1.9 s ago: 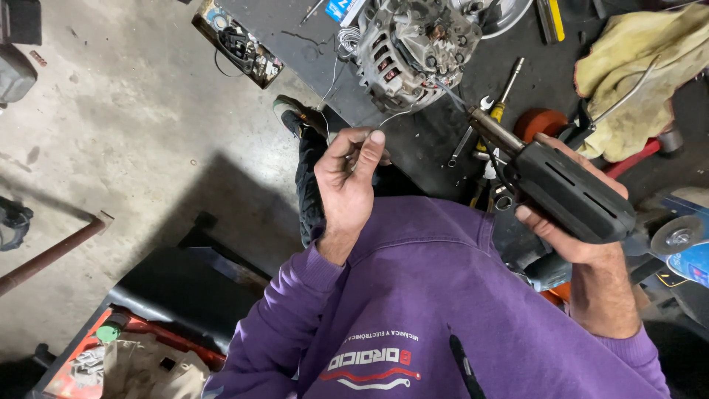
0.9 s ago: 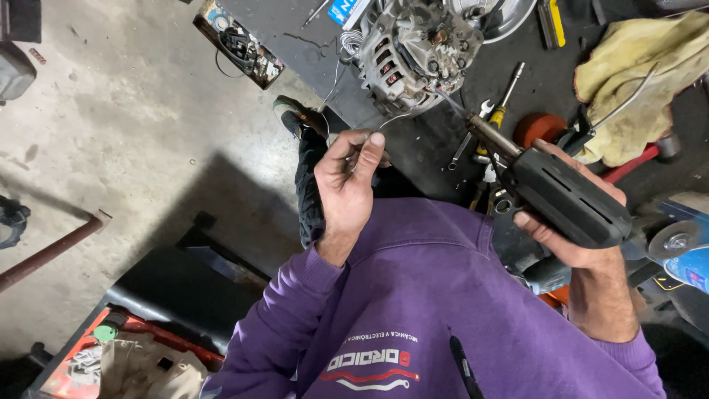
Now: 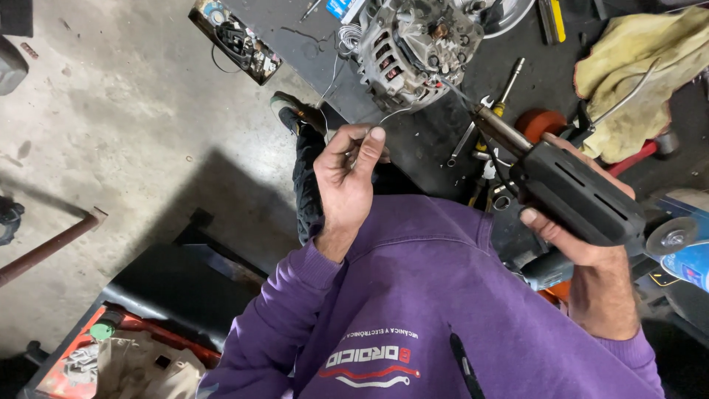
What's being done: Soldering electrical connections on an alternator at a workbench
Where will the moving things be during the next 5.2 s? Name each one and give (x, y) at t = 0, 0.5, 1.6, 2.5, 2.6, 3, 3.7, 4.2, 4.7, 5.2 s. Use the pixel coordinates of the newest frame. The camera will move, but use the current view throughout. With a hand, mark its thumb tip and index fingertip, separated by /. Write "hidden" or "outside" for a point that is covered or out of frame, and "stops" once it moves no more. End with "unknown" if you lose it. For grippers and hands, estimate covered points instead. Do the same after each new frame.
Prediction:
silver solder wire: (380, 123) (381, 121) (380, 120) (381, 122) (383, 122) (395, 121) (388, 122) (397, 119) (412, 110) (416, 106)
left hand: (377, 135)/(381, 141) (379, 132)/(381, 138) (378, 132)/(380, 137) (378, 134)/(380, 138) (382, 134)/(385, 137) (393, 133)/(396, 139) (385, 132)/(390, 138) (391, 128)/(396, 138) (407, 120)/(413, 128) (411, 117)/(416, 123)

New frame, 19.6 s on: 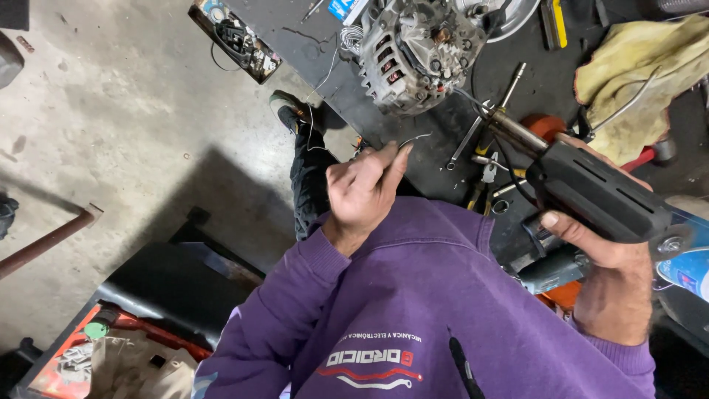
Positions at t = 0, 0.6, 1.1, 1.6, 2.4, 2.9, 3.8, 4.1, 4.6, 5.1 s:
silver solder wire: (402, 144) (409, 138) (418, 122) (419, 120) (419, 119) (420, 120) (423, 118) stops
left hand: (410, 153)/(398, 147) (408, 150)/(404, 136) (416, 134)/(410, 129) (417, 130)/(412, 126) (418, 130)/(413, 125) (419, 130)/(414, 125) (424, 128)/(418, 123) stops

